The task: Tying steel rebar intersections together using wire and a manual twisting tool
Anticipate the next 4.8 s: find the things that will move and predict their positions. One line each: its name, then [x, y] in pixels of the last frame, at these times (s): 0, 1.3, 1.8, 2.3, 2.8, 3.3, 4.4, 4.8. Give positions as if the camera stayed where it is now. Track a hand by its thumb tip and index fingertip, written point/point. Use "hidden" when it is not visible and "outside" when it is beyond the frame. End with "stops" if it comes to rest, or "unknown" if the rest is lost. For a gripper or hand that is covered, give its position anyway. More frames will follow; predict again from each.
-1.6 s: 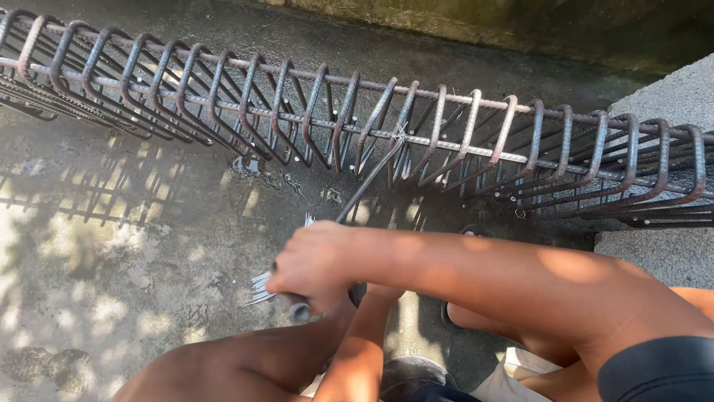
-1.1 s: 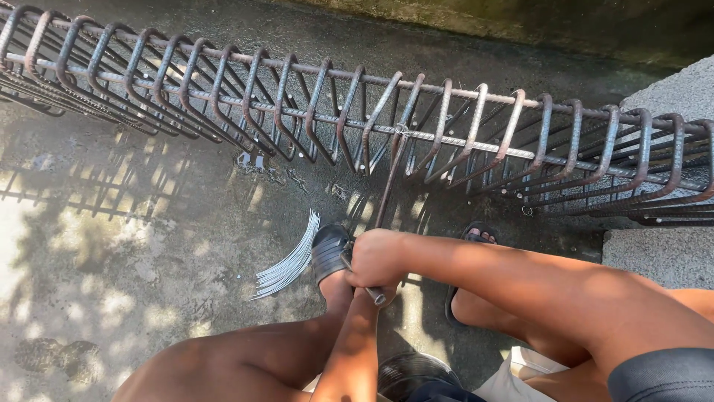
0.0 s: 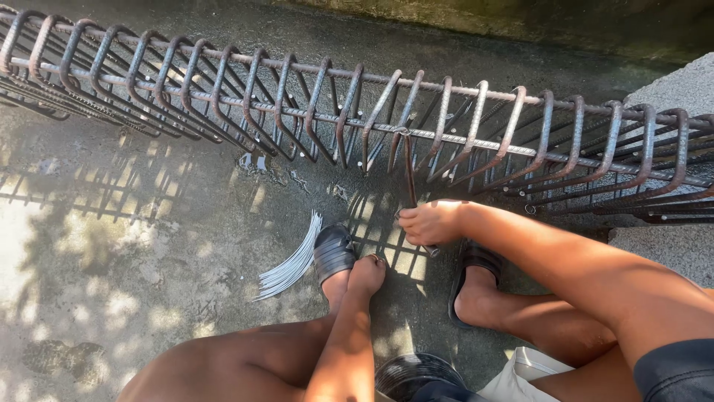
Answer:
T-handled metal wire twisting tool: [413, 195] [440, 239] [554, 61] [477, 70] [477, 74] [465, 65] [427, 64] [461, 61]
left hand: [379, 259]/[380, 266] [346, 216]/[348, 213] [381, 144]/[397, 139] [395, 136]/[408, 135] [395, 136]/[411, 134] [393, 141]/[398, 146] [376, 138]/[363, 134] [396, 144]/[391, 133]
right hand: [424, 236]/[416, 232] [371, 270]/[395, 261] [565, 83]/[585, 80] [479, 69]/[467, 70] [481, 75]/[464, 75] [468, 71]/[452, 76] [435, 77]/[428, 75] [470, 79]/[466, 65]

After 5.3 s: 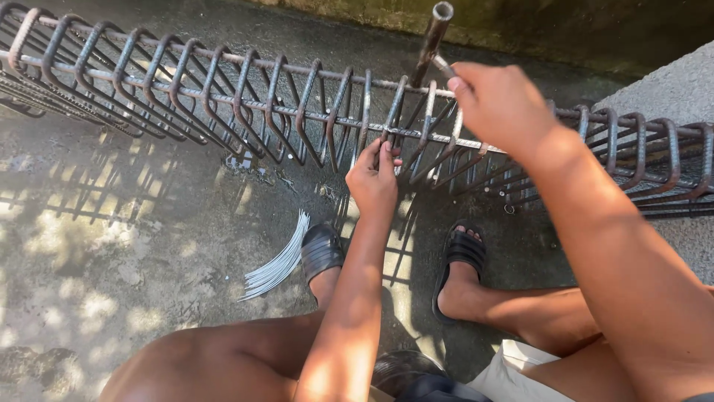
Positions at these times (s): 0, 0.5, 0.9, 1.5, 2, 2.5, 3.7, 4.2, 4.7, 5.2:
T-handled metal wire twisting tool: [446, 69] [425, 93] [424, 94] [404, 107] [446, 74] [432, 94] [439, 81] [435, 120] [435, 142] [439, 144]
right hand: [460, 86]/[458, 92] [445, 108]/[448, 111] [439, 109]/[438, 106] [423, 121]/[417, 102] [459, 93]/[455, 92] [453, 100]/[448, 114] [444, 113]/[447, 106] [446, 136]/[446, 123] [449, 156]/[454, 148] [454, 160]/[459, 156]

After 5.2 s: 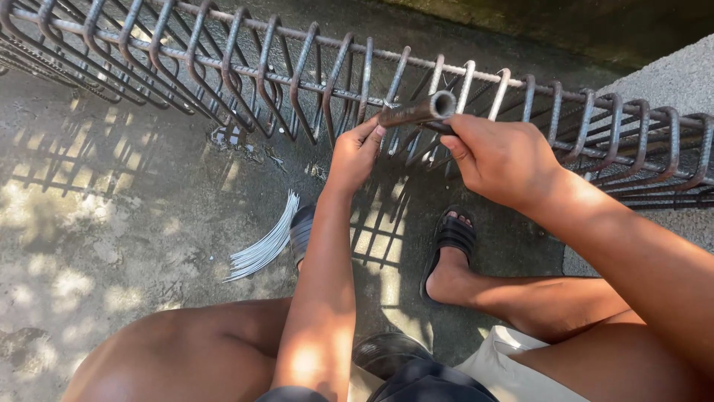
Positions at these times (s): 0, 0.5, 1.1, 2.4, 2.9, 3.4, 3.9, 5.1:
T-handled metal wire twisting tool: [435, 121] [438, 146] [417, 176] [441, 52] [470, 49] [475, 49] [475, 50] [508, 77]
left hand: [380, 131]/[386, 118] [378, 130]/[385, 119] [376, 127]/[380, 114] [371, 120]/[369, 113] [361, 116]/[355, 107] [359, 116]/[354, 107] [356, 114]/[349, 108] [485, 338]/[465, 339]
right hand: [450, 137]/[455, 134] [453, 141]/[452, 136] [436, 164]/[427, 150] [460, 63]/[468, 71] [490, 64]/[494, 64] [490, 62]/[492, 66] [490, 65]/[490, 63] [524, 57]/[491, 75]

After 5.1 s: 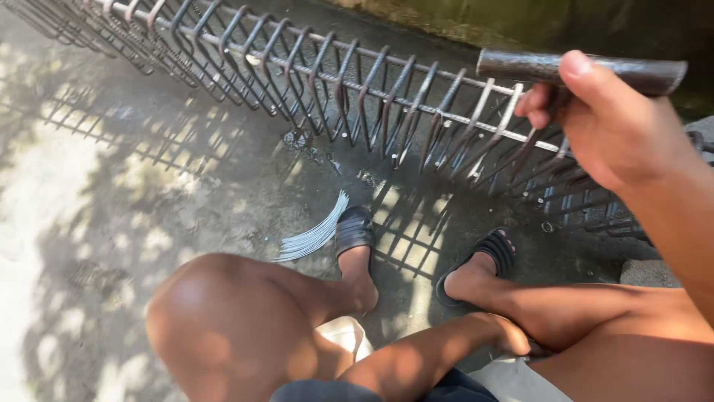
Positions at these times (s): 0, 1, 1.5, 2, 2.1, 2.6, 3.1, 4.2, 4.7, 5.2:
T-handled metal wire twisting tool: [563, 80] [568, 174] [606, 179] [567, 142] [570, 162] [460, 222] [454, 276] [490, 252] [494, 231] [495, 231]
single piece of tie wire: hidden hidden hidden [338, 208] [339, 205] [394, 218] [427, 270] [437, 252] [441, 209] [448, 181]
left hand: [533, 359]/[511, 361] [336, 221]/[335, 218] [335, 230]/[335, 229] [329, 216]/[332, 217] [328, 209]/[334, 209] [377, 212]/[380, 213] [422, 264]/[422, 260] [419, 247]/[411, 264] [423, 213]/[406, 228] [433, 179]/[421, 201]
right hand: [578, 64]/[550, 79] [578, 148]/[546, 148] [618, 140]/[633, 179] [608, 124]/[555, 127] [613, 108]/[537, 152] [446, 223]/[425, 221] [435, 285]/[431, 287] [475, 259]/[472, 261] [477, 227]/[479, 229] [475, 218]/[485, 229]

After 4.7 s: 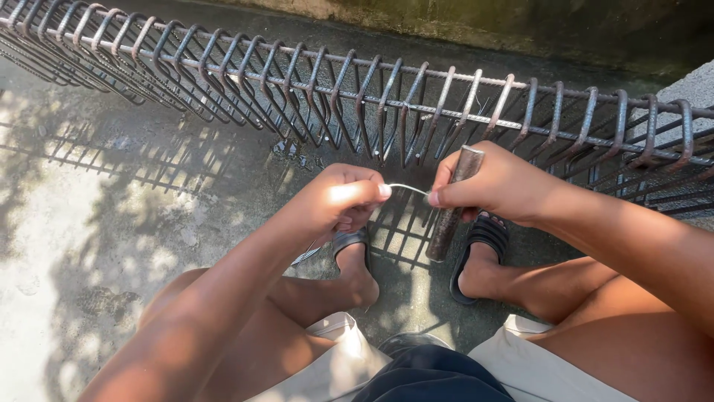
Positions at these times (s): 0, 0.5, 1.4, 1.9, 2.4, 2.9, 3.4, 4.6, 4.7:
T-handled metal wire twisting tool: [456, 203] [455, 202] [438, 209] [451, 193] [425, 183] [354, 250] [355, 240] hidden hidden
single piece of tie wire: [402, 186] [403, 157] [414, 159] [413, 128] [333, 92] [338, 117] [347, 130] [439, 186] [420, 185]
left hand: [383, 191]/[369, 208] [386, 155]/[377, 177] [403, 140]/[397, 169] [395, 129]/[455, 146] [309, 89]/[350, 124] [324, 87]/[360, 101] [345, 108]/[366, 119] [415, 195]/[411, 200] [420, 199]/[407, 221]
right hand: [440, 201]/[442, 203] [434, 192]/[446, 201] [423, 196]/[430, 207] [437, 176]/[445, 187] [423, 136]/[408, 178] [345, 243]/[355, 246] [357, 236]/[367, 232] [448, 201]/[431, 170] [447, 202]/[425, 171]

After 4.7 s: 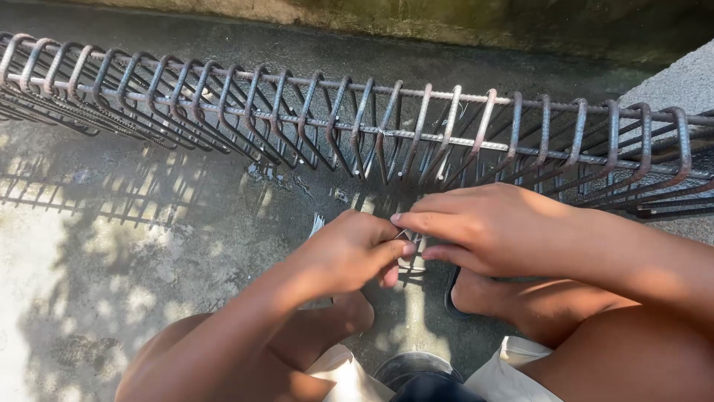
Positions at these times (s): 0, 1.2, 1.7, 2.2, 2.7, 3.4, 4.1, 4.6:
single piece of tie wire: [402, 234] [412, 245] [413, 243] [414, 239] [412, 234] [406, 182] [386, 169] [368, 134]
left hand: [403, 249]/[391, 272] [397, 255]/[395, 283] [399, 252]/[393, 285] [397, 252]/[388, 283] [397, 245]/[391, 275] [383, 199]/[387, 212] [375, 161]/[392, 168] [358, 123]/[377, 119]
right hand: [433, 256]/[406, 222] [445, 254]/[438, 227] [447, 249]/[442, 229] [445, 244]/[444, 230] [446, 230]/[439, 223] [426, 175]/[435, 195] [399, 158]/[415, 164] [387, 151]/[382, 149]

